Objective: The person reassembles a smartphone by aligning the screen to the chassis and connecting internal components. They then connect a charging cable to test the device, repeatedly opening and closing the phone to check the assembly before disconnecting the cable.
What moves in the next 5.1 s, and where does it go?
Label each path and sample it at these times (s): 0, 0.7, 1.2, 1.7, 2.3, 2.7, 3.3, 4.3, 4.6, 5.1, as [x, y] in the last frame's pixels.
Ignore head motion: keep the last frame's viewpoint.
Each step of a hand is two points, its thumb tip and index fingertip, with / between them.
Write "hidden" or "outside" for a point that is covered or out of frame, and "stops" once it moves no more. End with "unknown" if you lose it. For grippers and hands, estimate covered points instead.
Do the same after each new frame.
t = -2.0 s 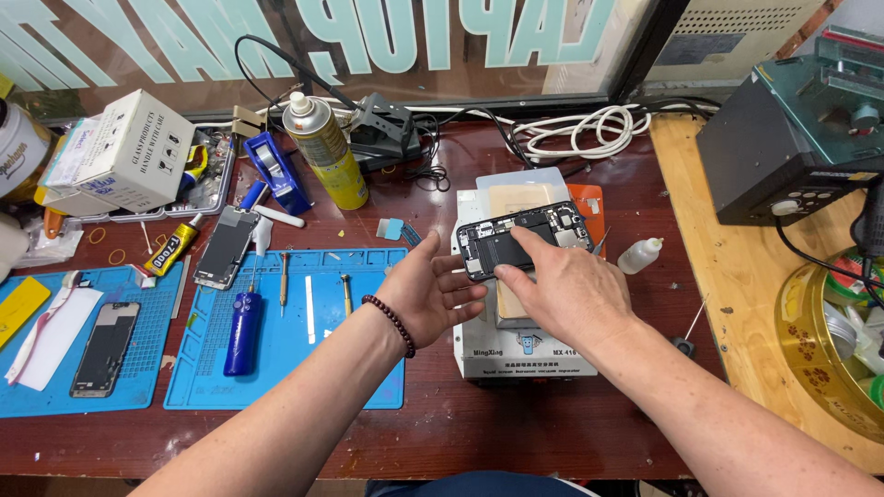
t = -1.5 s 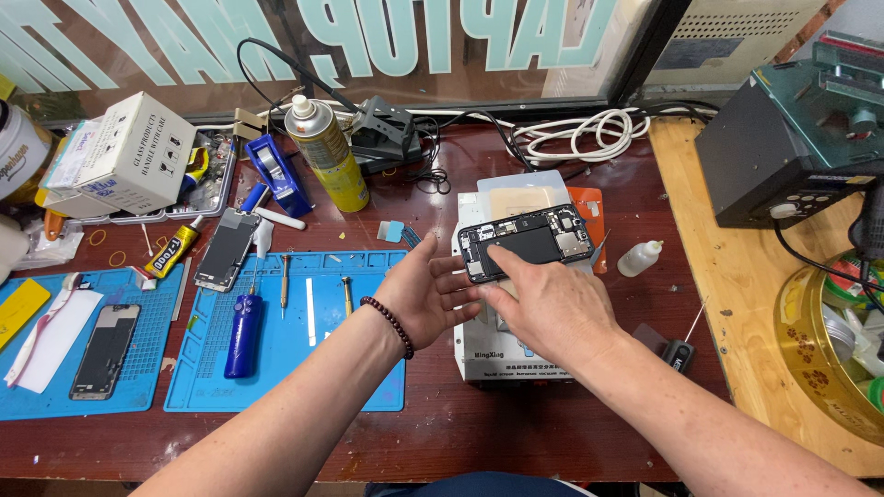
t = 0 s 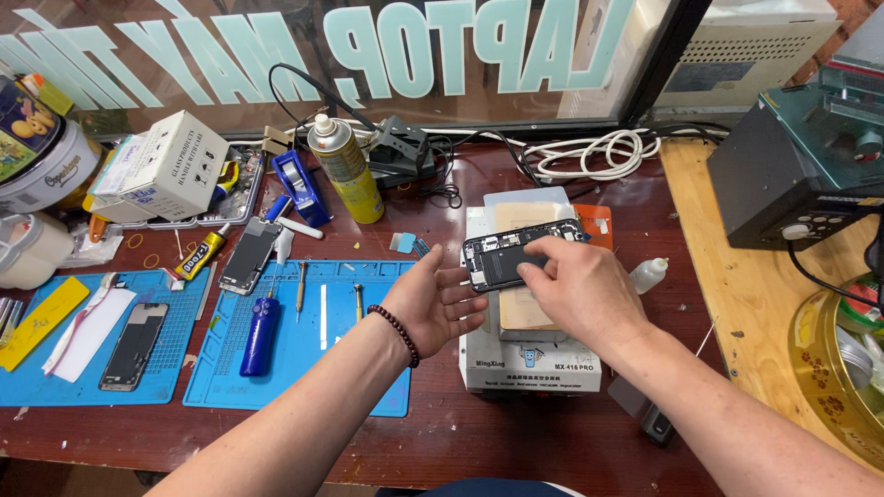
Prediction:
black phone screen panel: [134, 347] [134, 347] [134, 347] [134, 347] [160, 346] [170, 341] [238, 233] [510, 166] [526, 181] [522, 200]
left hand: [437, 249]/[472, 275] [441, 253]/[477, 278] [450, 273]/[447, 266] [369, 254]/[367, 248] [205, 337]/[162, 329] [209, 330]/[192, 327] [349, 213]/[358, 224] [473, 202]/[480, 198] [484, 214]/[489, 205] [485, 228]/[488, 220]
right hand: [527, 271]/[531, 251] [529, 247]/[511, 209] [488, 258]/[483, 245] [391, 266]/[392, 263] [282, 283]/[288, 284] [290, 283]/[296, 287] [384, 199]/[386, 192] [710, 230]/[723, 188] [572, 217]/[566, 204] [535, 248]/[518, 234]

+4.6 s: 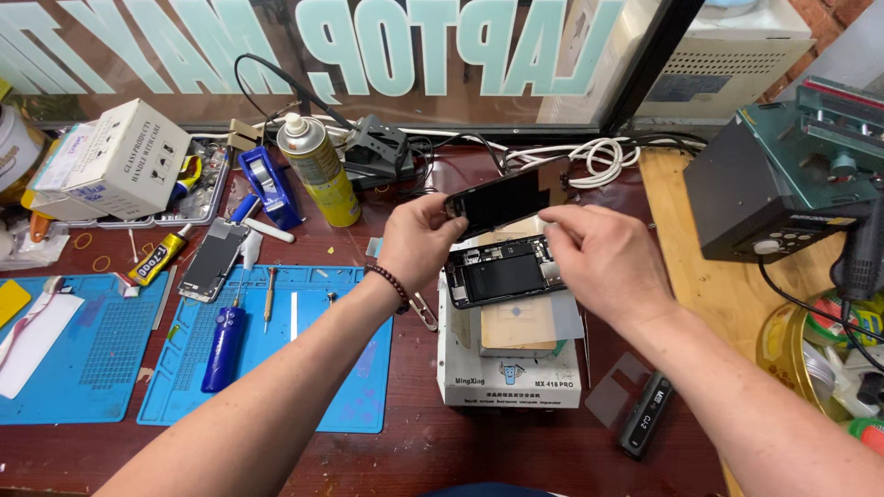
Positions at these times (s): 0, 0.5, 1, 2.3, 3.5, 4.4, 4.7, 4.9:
black phone screen panel: [508, 197] [504, 219] [499, 222] [500, 229] stops
left hand: [463, 222]/[468, 212] [464, 237]/[467, 228] [461, 240]/[465, 227] [465, 247]/[470, 239] [467, 244]/[470, 232] [472, 242]/[478, 227] stops
right hand: [552, 230]/[547, 216] [515, 260]/[497, 245] [513, 270]/[498, 254] [515, 273]/[498, 256] [513, 272]/[499, 263] [517, 270]/[502, 253] stops

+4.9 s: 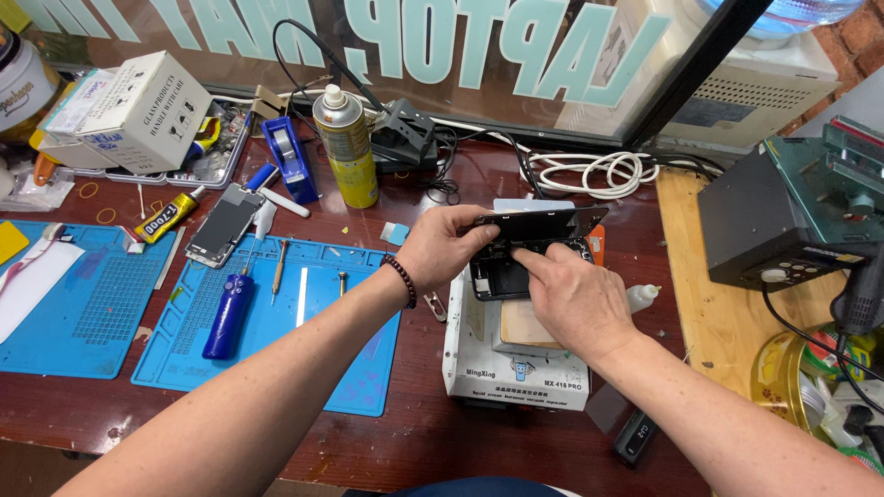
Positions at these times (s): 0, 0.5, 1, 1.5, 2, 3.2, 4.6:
black smartphone chassis: [514, 273] [514, 273] [514, 273] [514, 273] [514, 273] [514, 273] [563, 259]
black phone screen panel: [539, 225] [539, 226] [539, 227] [540, 227] [540, 226] [530, 265] [542, 251]
left hand: [494, 231]/[500, 225] [494, 233]/[501, 224] [494, 235]/[502, 225] [493, 235]/[501, 223] [495, 234]/[500, 224] [496, 254]/[500, 227] [501, 285]/[495, 209]
right hand: [536, 273]/[519, 254] [534, 272]/[518, 256] [519, 268]/[519, 263] [547, 269]/[537, 256] [537, 278]/[522, 256] [617, 295]/[607, 314] [544, 284]/[529, 276]

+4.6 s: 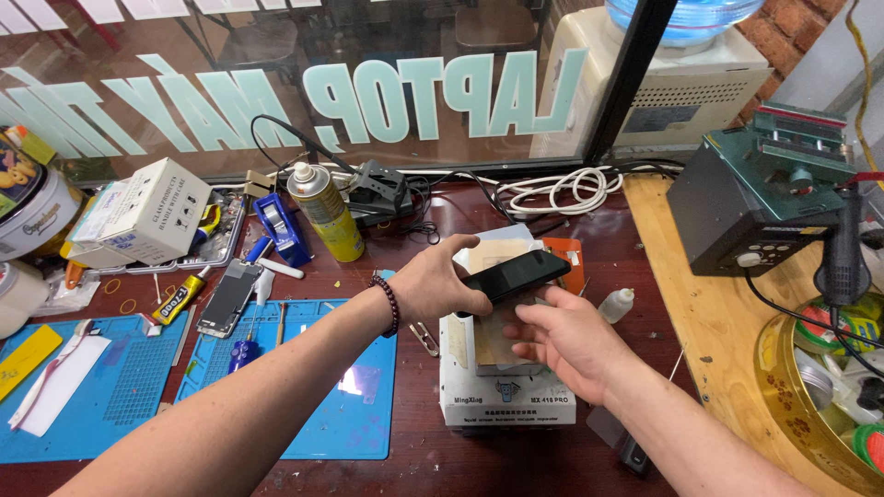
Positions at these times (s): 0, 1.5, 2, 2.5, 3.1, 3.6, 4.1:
black smartphone chassis: [517, 280] [494, 267] [481, 262] [477, 254] [487, 246] [485, 245] [479, 247]
black phone screen panel: [517, 275] [519, 261] [501, 258] [491, 252] [498, 243] stops
left hand: [480, 313]/[469, 243] [489, 227]/[552, 246] [477, 219]/[540, 237] [476, 211]/[535, 231] [483, 195]/[544, 221] [485, 199]/[543, 219] [481, 202]/[539, 222]
right hand: [523, 306]/[510, 300] [563, 234]/[544, 192] [555, 227]/[542, 177] [543, 230]/[533, 175] [549, 222]/[543, 164] stops

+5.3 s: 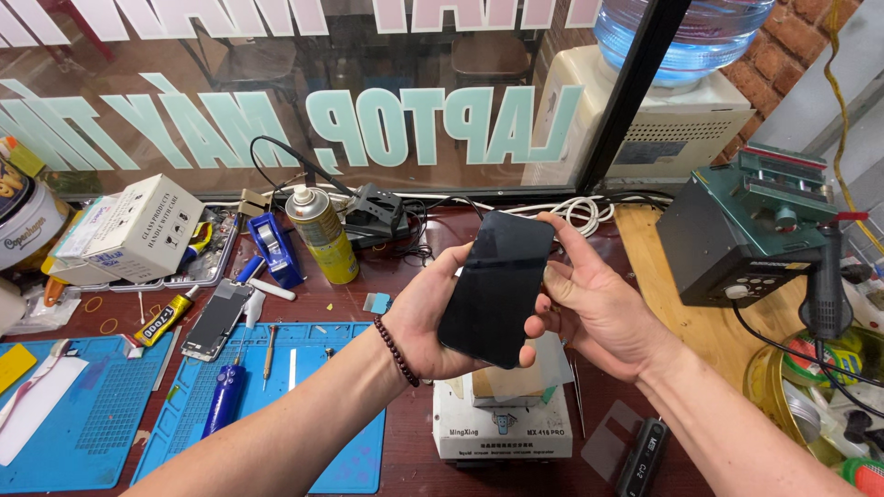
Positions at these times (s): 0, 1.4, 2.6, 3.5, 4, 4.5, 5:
black smartphone chassis: [496, 291] [495, 297] [496, 293] [498, 298] [498, 303] [504, 310] [506, 313]
black phone screen panel: [496, 289] [495, 294] [496, 290] [498, 297] [498, 300] [504, 308] [506, 310]
left hand: [483, 245]/[537, 268] [480, 249]/[535, 274] [483, 253]/[536, 270] [483, 261]/[536, 276] [488, 263]/[537, 278] [493, 267]/[543, 288] [498, 272]/[546, 291]
right hand: [543, 270]/[533, 218] [540, 273]/[529, 224] [539, 272]/[528, 222] [536, 276]/[525, 225] [537, 280]/[527, 232] [544, 288]/[532, 240] [548, 289]/[536, 243]

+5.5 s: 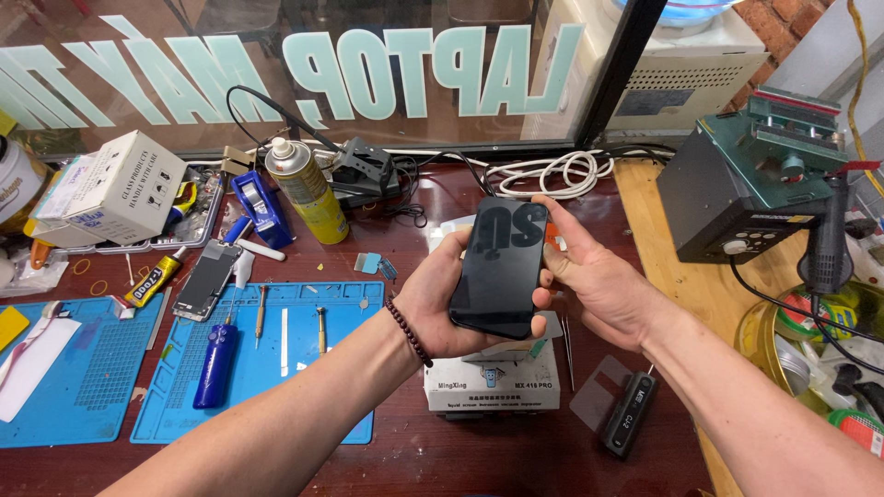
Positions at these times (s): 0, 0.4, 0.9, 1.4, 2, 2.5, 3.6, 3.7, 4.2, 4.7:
black smartphone chassis: [499, 269] [499, 267] [507, 266] [499, 256] [345, 262] [122, 301] outside outside outside outside
black phone screen panel: [499, 266] [499, 264] [507, 264] [499, 254] [344, 260] [120, 298] outside outside outside outside
left hand: [490, 224]/[538, 250] [492, 225]/[540, 250] [495, 219]/[554, 243] [456, 210]/[494, 225] [304, 230]/[337, 231] [65, 277]/[110, 269] outside outside outside outside
right hand: [541, 246]/[530, 199] [539, 244]/[530, 196] [551, 238]/[532, 191] [545, 222]/[533, 184] [377, 230]/[358, 230] [153, 262]/[146, 263] outside outside outside outside

